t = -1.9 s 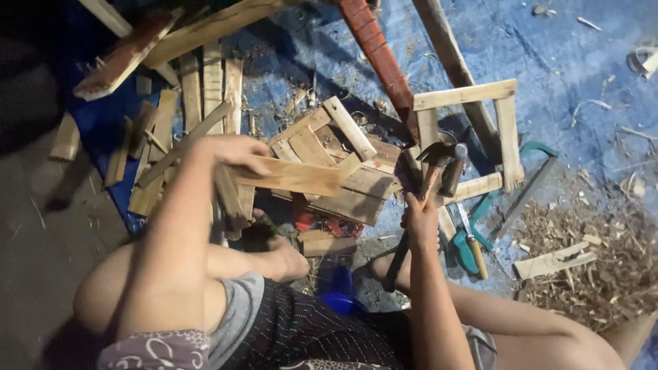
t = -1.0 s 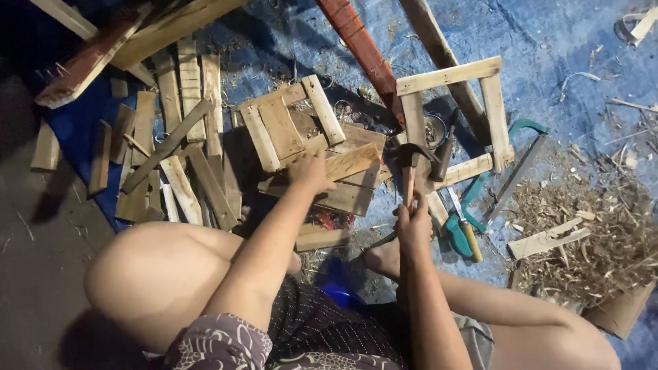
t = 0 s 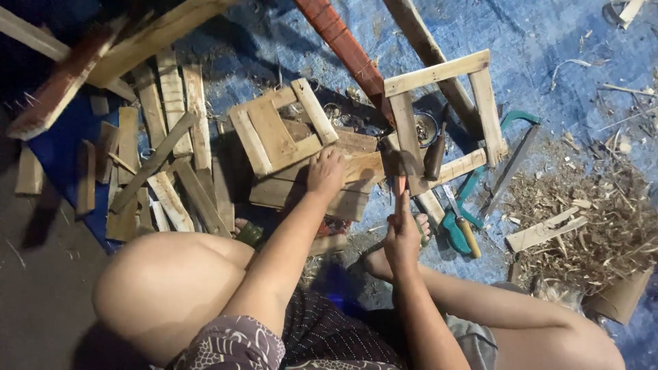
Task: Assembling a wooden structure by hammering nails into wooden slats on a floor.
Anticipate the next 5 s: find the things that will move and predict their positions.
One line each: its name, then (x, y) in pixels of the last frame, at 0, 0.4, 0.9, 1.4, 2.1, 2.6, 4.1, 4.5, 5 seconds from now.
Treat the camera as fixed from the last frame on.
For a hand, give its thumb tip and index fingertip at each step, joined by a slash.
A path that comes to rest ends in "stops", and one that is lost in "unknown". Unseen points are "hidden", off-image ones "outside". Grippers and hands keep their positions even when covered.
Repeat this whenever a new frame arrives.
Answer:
claw hammer with black grip: (400, 214) (396, 214) (404, 212) (406, 211) (391, 223) (461, 230) (546, 229) (551, 239) (563, 238)
short yellowish wooden slat: (343, 170) (339, 167) (340, 168) (341, 166) (336, 170) (353, 147) (377, 180) (381, 184) (387, 181)
left hand: (339, 170)/(343, 159) (340, 168)/(341, 161) (339, 175)/(340, 159) (337, 169)/(340, 159) (337, 175)/(338, 160) (347, 149)/(360, 146) (359, 198)/(377, 191) (363, 201)/(380, 194) (380, 201)/(391, 191)
right hand: (383, 213)/(409, 197) (385, 215)/(406, 185) (393, 219)/(416, 194) (394, 220)/(420, 191) (383, 223)/(403, 190) (425, 214)/(436, 216) (556, 213)/(505, 207) (563, 219)/(513, 213) (569, 216)/(524, 221)

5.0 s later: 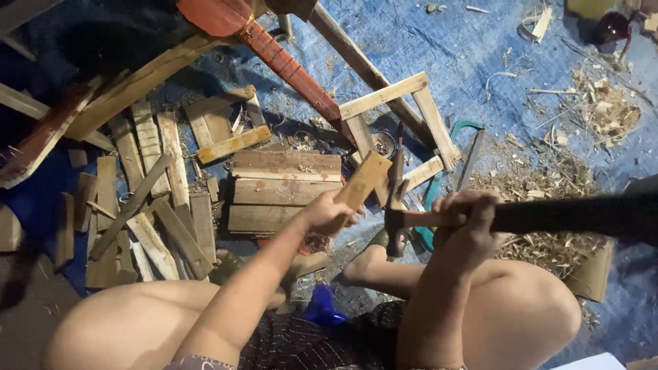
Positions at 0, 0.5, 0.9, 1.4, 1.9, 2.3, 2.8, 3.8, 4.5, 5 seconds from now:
claw hammer with black grip: (499, 218) (400, 191) (364, 215) (333, 273) (363, 256) (356, 231) (359, 231) (370, 231) (368, 234) (427, 242)
short yellowish wooden slat: (355, 192) (304, 187) (301, 179) (307, 179) (306, 177) (307, 173) (305, 173) (319, 188) (320, 189) (326, 172)
left hand: (351, 212)/(360, 201) (305, 199)/(296, 179) (302, 194)/(296, 179) (304, 167)/(303, 173) (304, 165)/(304, 171) (308, 169)/(306, 172) (303, 175)/(302, 170) (327, 206)/(321, 175) (328, 205)/(323, 175) (328, 169)/(334, 154)
right hand: (499, 198)/(466, 208) (393, 173)/(375, 185) (345, 210)/(346, 201) (323, 249)/(324, 250) (348, 251)/(343, 233) (343, 218)/(349, 205) (350, 212)/(353, 206) (364, 217)/(380, 190) (359, 217)/(373, 199) (384, 222)/(384, 210)

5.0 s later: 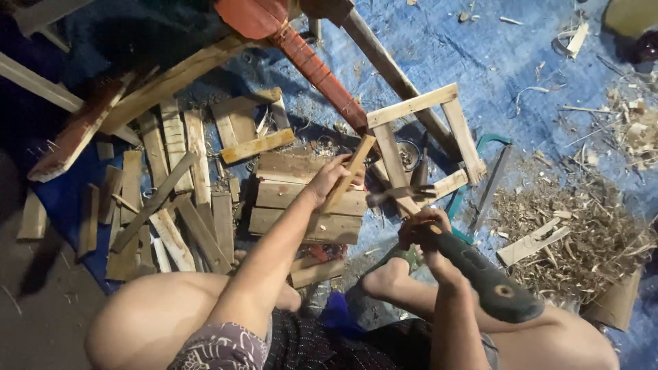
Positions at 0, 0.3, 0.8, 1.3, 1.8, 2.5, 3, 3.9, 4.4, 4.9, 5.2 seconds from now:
claw hammer with black grip: (452, 249) (445, 237) (552, 213) (555, 224) (547, 226) (554, 257) (560, 258) (580, 273) (522, 252) (529, 235) (540, 228)
short yellowish wooden slat: (347, 173) (364, 178) (378, 197) (381, 205) (379, 208) (395, 215) (405, 226) (411, 227) (352, 194) (312, 194) (312, 194)
left hand: (350, 170)/(356, 155) (362, 174)/(383, 176) (393, 200)/(392, 200) (402, 205)/(399, 209) (402, 207)/(397, 212) (411, 203)/(412, 215) (425, 215)/(424, 223) (409, 220)/(427, 232) (359, 190)/(359, 198) (410, 192)/(412, 182) (416, 199)/(420, 194)
right hand: (409, 225)/(408, 214) (408, 222)/(412, 203) (521, 194)/(479, 189) (546, 210)/(500, 196) (543, 212)/(497, 200) (540, 230)/(502, 228) (556, 241)/(518, 236) (597, 274)/(558, 256) (608, 293)/(569, 257) (590, 236)/(552, 229) (583, 225)/(542, 223)

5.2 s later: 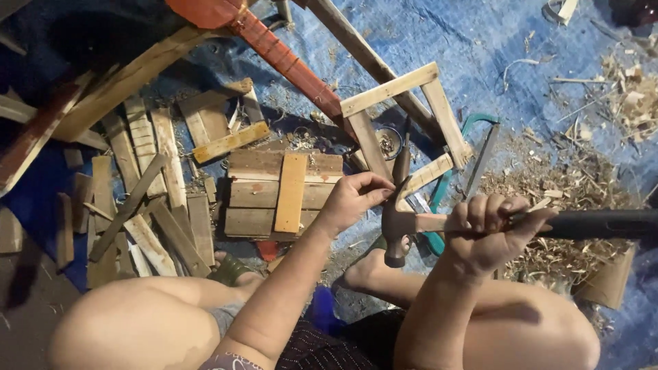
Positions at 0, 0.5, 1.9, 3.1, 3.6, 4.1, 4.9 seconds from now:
claw hammer with black grip: (509, 223) (515, 204) (401, 195) (377, 273) (364, 236) (361, 236) (358, 234)
short yellowish wooden slat: (291, 192) (291, 192) (278, 173) (298, 179) (301, 183) stops
left hand: (388, 195)/(392, 189) (393, 151)/(382, 157) (282, 174)/(286, 162) (282, 178)/(273, 171) (314, 193)/(309, 172) stops
right hand: (554, 218)/(510, 218) (536, 189)/(497, 196) (394, 177)/(369, 190) (368, 260)/(371, 241) (354, 233)/(362, 214) (351, 234)/(358, 204) (348, 231)/(360, 203)

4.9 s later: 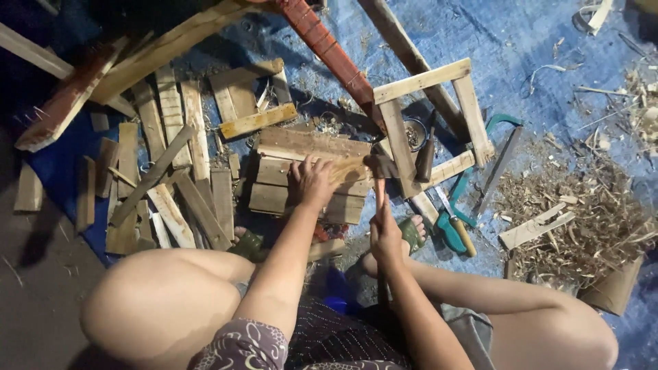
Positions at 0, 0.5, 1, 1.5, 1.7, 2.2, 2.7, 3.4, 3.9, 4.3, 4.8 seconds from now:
claw hammer with black grip: (381, 226) (388, 226) (438, 228) (513, 202) (531, 203) (570, 199) (586, 222) (608, 260) (610, 221) (591, 278) (563, 260)
short yellowish wooden slat: (329, 173) (329, 172) (357, 166) (389, 187) (391, 190) (393, 187) (411, 193) (429, 206) (428, 200) (437, 204) (418, 191)
left hand: (340, 182)/(336, 163) (340, 185)/(335, 162) (350, 156)/(363, 157) (393, 184)/(397, 179) (395, 192)/(398, 188) (390, 186)/(403, 197) (399, 203)/(422, 195) (419, 221)/(431, 214) (397, 201)/(442, 195) (416, 219)/(435, 217) (398, 187)/(431, 198)
right hand: (372, 223)/(387, 196) (377, 218)/(395, 186) (410, 222)/(418, 215) (520, 182)/(486, 200) (542, 185)/(497, 197) (603, 183)/(557, 193) (606, 209)/(571, 208) outside/(632, 253) outside outside outside

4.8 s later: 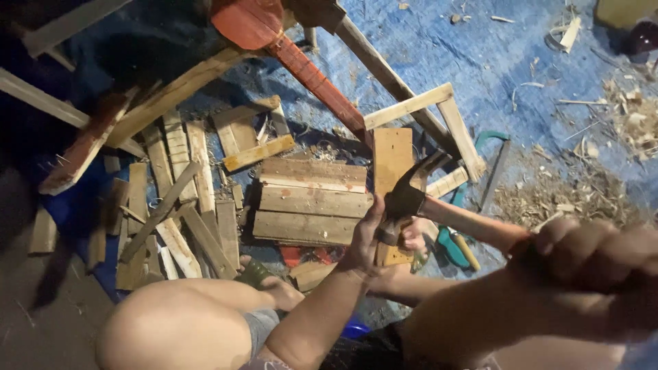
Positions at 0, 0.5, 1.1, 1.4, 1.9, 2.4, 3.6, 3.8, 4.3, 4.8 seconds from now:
claw hammer with black grip: (519, 242) (495, 240) (493, 232) (521, 231) (540, 223) (525, 213) (373, 199) (370, 201) (371, 208) (372, 202)
short yellowish wooden slat: (394, 195) (329, 185) (308, 189) (308, 189) (308, 189) (308, 189) (201, 212) (188, 229) (187, 197) (179, 220)
left hand: (376, 194)/(408, 201) (331, 189)/(334, 186) (390, 205)/(399, 202) (398, 212)/(403, 213) (406, 216)/(410, 214) (414, 154)/(402, 155) (210, 198)/(193, 189) (190, 201)/(187, 198) (203, 171)/(197, 167) (212, 250)/(188, 225)
right hand: outside/(630, 280) (611, 243)/(581, 248) (574, 227)/(548, 229) (572, 226)/(553, 227) (562, 214)/(546, 217) (534, 206)/(531, 206) (362, 186)/(361, 201) (356, 192)/(355, 204) (358, 199)/(359, 209) (356, 199)/(357, 196)

